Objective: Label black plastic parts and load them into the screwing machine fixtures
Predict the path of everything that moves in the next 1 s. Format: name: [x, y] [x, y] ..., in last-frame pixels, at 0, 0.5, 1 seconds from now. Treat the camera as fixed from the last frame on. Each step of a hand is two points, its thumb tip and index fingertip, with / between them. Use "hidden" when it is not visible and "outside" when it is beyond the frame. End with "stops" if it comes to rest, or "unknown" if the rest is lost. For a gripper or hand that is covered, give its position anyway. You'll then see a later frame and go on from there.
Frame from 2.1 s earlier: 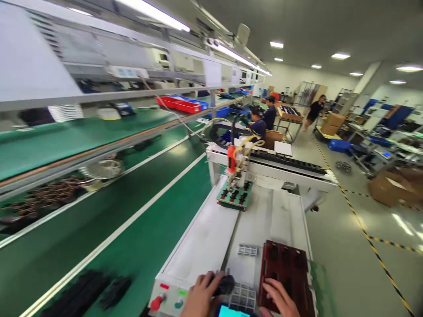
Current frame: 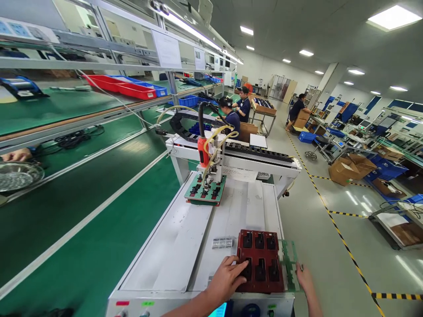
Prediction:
green fixture cover plate: [290, 265] [275, 264] [258, 262]
left hand: [241, 281]/[249, 263] [231, 263]/[236, 252] [234, 270]/[242, 252]

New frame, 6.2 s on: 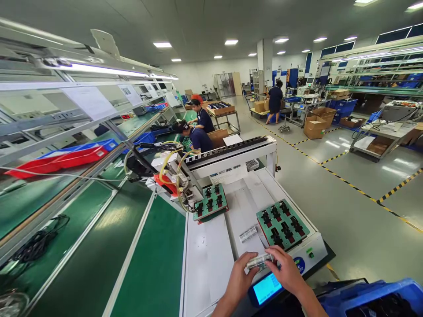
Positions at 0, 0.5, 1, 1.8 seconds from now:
left hand: [257, 268]/[259, 256] [250, 253]/[250, 257] [250, 253]/[249, 261] [247, 254]/[248, 259]
right hand: [268, 260]/[264, 253] [259, 251]/[259, 255] [264, 255]/[260, 258] [261, 251]/[263, 231]

